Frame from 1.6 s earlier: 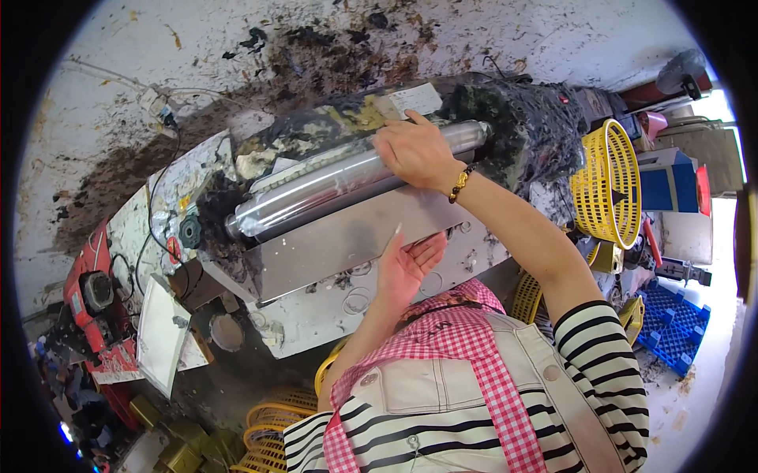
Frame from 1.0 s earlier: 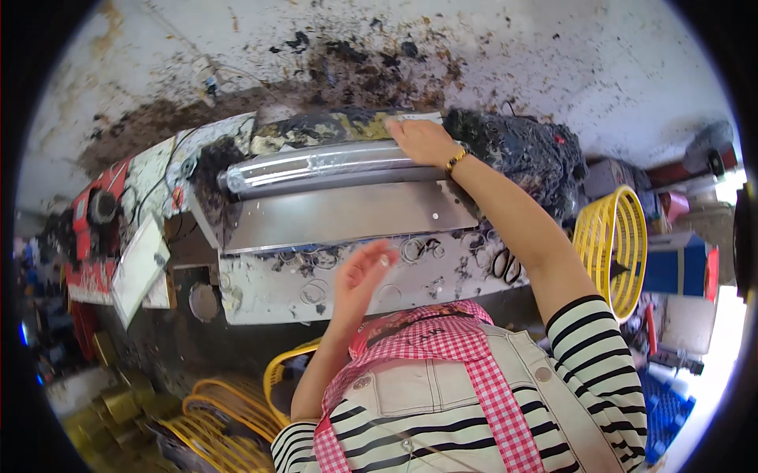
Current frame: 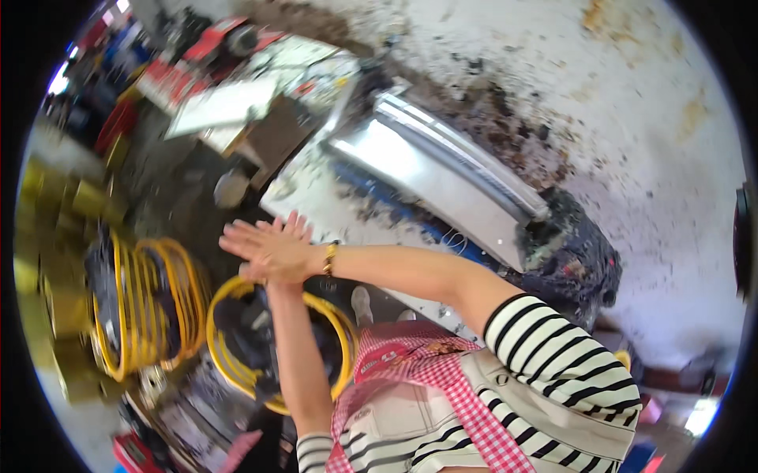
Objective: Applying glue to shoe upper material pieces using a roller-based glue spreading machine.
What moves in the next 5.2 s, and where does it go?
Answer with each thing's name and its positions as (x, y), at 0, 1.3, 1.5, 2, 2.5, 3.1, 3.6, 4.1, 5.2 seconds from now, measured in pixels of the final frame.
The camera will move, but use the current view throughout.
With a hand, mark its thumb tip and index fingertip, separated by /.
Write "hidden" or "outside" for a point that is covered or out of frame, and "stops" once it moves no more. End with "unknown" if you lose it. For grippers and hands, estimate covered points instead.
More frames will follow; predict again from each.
left hand: (243, 254)/(255, 219) (268, 159)/(268, 173) (271, 149)/(269, 145) (291, 219)/(306, 201) (321, 248)/(333, 229) (353, 249)/(347, 228) (297, 250)/(297, 240) (322, 268)/(317, 270) (327, 291)/(320, 289)
right hand: (244, 289)/(220, 255) (418, 101)/(424, 117) (356, 92)/(362, 76) (265, 215)/(273, 182) (308, 264)/(292, 214) (341, 247)/(328, 215) (514, 245)/(507, 237) (504, 181)/(507, 181) (490, 189)/(494, 188)

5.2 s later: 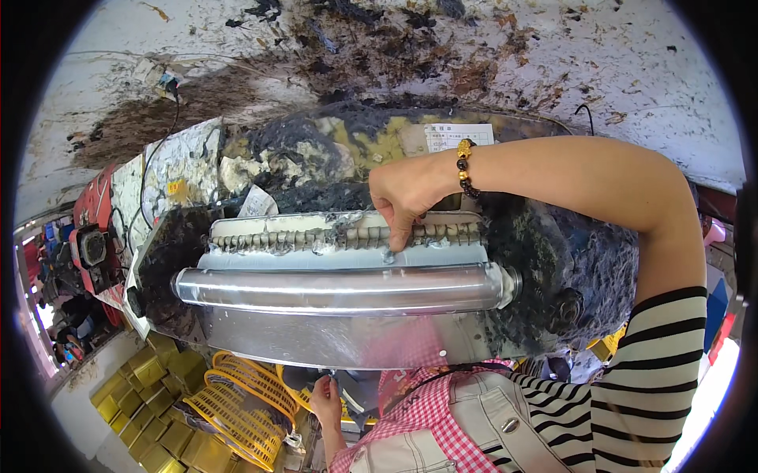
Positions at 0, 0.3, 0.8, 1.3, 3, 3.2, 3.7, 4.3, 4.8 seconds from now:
left hand: (333, 381)/(328, 378) (335, 382)/(330, 379) (338, 382)/(334, 379) (353, 372)/(346, 363) (229, 395)/(219, 378) (226, 381)/(226, 363) (234, 348)/(206, 355) (226, 362)/(219, 328) (370, 398)/(379, 395)
right hand: (398, 250)/(407, 227) (375, 252)/(396, 224) (419, 118)/(419, 115) (358, 258)/(379, 210) (227, 372)/(218, 351) (232, 370)/(212, 346) (223, 378)/(213, 371) (209, 339)/(217, 314) (329, 388)/(336, 371)

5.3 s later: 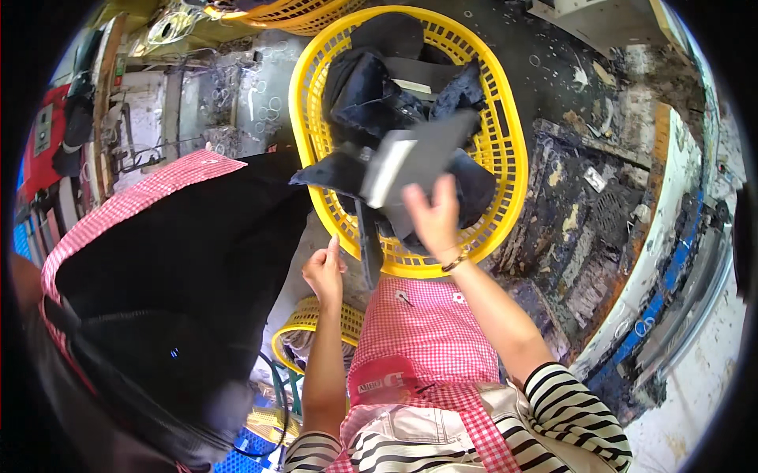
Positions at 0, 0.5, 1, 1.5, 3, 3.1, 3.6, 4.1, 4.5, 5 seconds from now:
stack of dark shoe upper pieces: (403, 177) (393, 208) (406, 195) (393, 192) (547, 183) (576, 286) (578, 374) (587, 377) (587, 364) (587, 364)
dark shoe upper piece: hidden hidden hidden hidden hidden hidden hidden (599, 435) hidden (680, 385)
left hand: (335, 240)/(340, 261) (390, 210)/(409, 144) (374, 226)/(411, 176) (397, 179)/(421, 171) (584, 199)/(599, 143) (630, 342)/(655, 300) (583, 392)/(619, 381) (600, 394)/(626, 366) (681, 394)/(639, 419) (681, 390)/(690, 369)
right hand: (405, 193)/(417, 182) (420, 215)/(427, 187) (448, 162)/(453, 165) (420, 180)/(429, 180) (597, 348)/(597, 284) (586, 367)/(588, 329) (578, 443)/(586, 412) (598, 444)/(606, 438) unknown

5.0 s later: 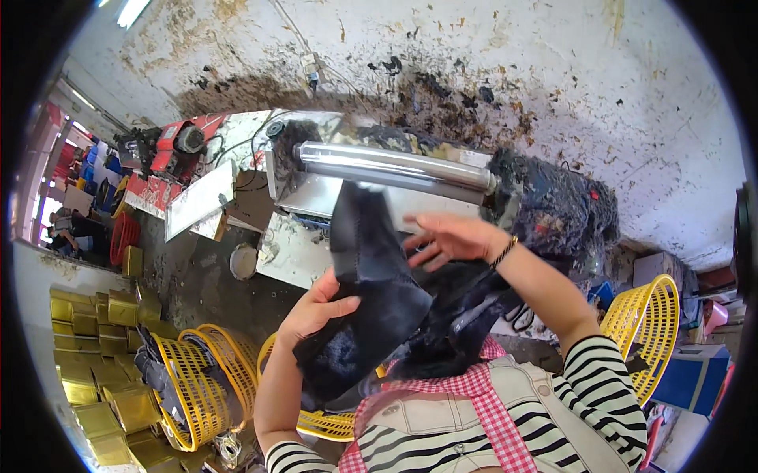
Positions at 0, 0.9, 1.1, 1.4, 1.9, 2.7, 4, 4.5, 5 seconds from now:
stack of dark shoe upper pieces: (456, 319) (456, 319) (456, 319) (456, 319) (475, 311) (465, 309) stops
dark shoe upper piece: (367, 296) (403, 253) (393, 231) (392, 228) (365, 193) (482, 105) (489, 99) (489, 96) (459, 95)
dark shoe upper piece: hidden hidden hidden hidden hidden hidden (354, 203) (431, 285) (401, 260)
left hand: (361, 304)/(365, 264) (361, 246)/(367, 257) (364, 222)/(370, 236) (363, 252)/(363, 258) (462, 265)/(450, 262) (496, 254)/(490, 261) (300, 256)/(317, 233) (406, 291)/(379, 280) (369, 232)/(369, 238)
right hand: (420, 221)/(405, 221) (446, 221)/(445, 205) (405, 169)/(416, 153) (385, 142)/(405, 163) (399, 158)/(400, 142) (490, 72)/(494, 69) (509, 63)/(487, 46) (495, 59)/(493, 60) (476, 82)/(471, 79)

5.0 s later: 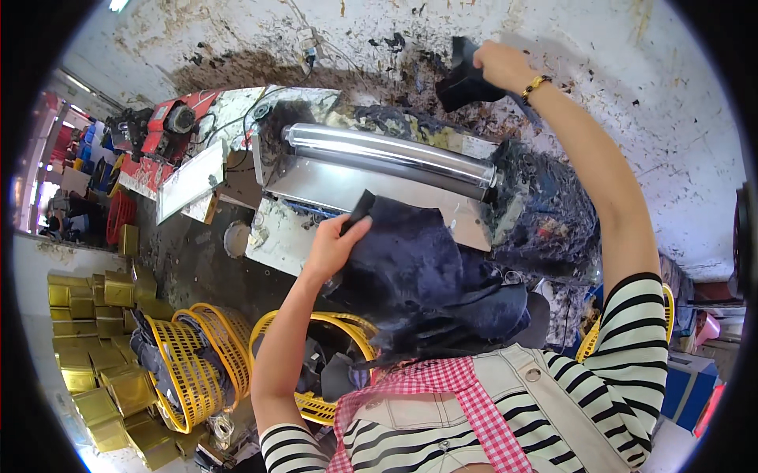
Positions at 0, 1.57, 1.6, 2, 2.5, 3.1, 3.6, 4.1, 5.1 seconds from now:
dark shoe upper piece: (471, 80) (427, 113) (428, 114) hidden hidden hidden hidden hidden hidden
dark shoe upper piece: (397, 254) (407, 204) (410, 202) (391, 182) (433, 101) (468, 67) (402, 117) hidden hidden
dark shoe upper piece: hidden hidden hidden (435, 262) (408, 273) (406, 224) (408, 198) (413, 142) (465, 96)
left hand: (364, 223)/(364, 229) (402, 206)/(378, 181) (402, 211)/(375, 185) (403, 250)/(386, 230) (405, 297)/(395, 294) (367, 233)/(368, 226) (395, 221)/(377, 196) (446, 287)/(433, 263) (462, 296)/(441, 271)
right hand: (490, 68)/(485, 65) (424, 133)/(452, 125) (421, 136)/(450, 133) (435, 107)/(442, 93) (437, 58)/(455, 46) (496, 25)/(500, 21) (416, 137)/(438, 130) (424, 89)/(442, 76) (463, 49)/(483, 41)

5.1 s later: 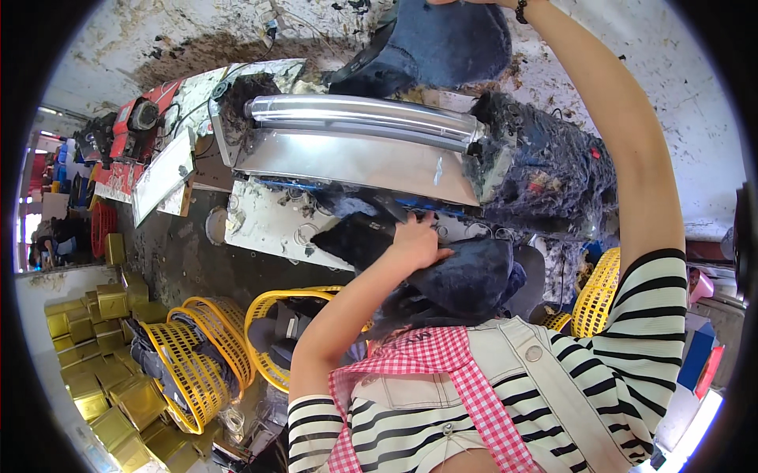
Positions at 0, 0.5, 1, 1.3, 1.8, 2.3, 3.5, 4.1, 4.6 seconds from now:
yellow plastic basket: (596, 293) (596, 293) (596, 293) (642, 299) (637, 297) (627, 292) (568, 296) stops
stack of dark shoe upper pieces: (456, 278) (455, 282) (453, 279) (453, 279) (453, 279) (453, 279) (453, 279) (453, 279) (465, 290)
dark shoe upper piece: (438, 47) (564, 35) (679, 274) (630, 303) (630, 303) (630, 303) (630, 303) hidden hidden
dark shoe upper piece: (361, 236) (378, 256) (372, 214) (377, 213) (375, 212) (379, 212) (375, 190) (381, 149) (365, 118)
left hand: (453, 258)/(428, 233) (431, 264)/(416, 246) (399, 241)/(402, 240) (406, 245)/(408, 240) (393, 254)/(396, 230) (392, 249)/(394, 231) (326, 176)/(318, 179) (389, 209)/(370, 183) (431, 334)/(438, 321)
right hand: outside (598, 11)/(604, 7) (682, 293)/(687, 289) (612, 316)/(617, 304) (610, 297)/(621, 303) (585, 305)/(593, 302) (380, 198)/(388, 168) (382, 81)/(398, 72) (377, 68)/(393, 45)

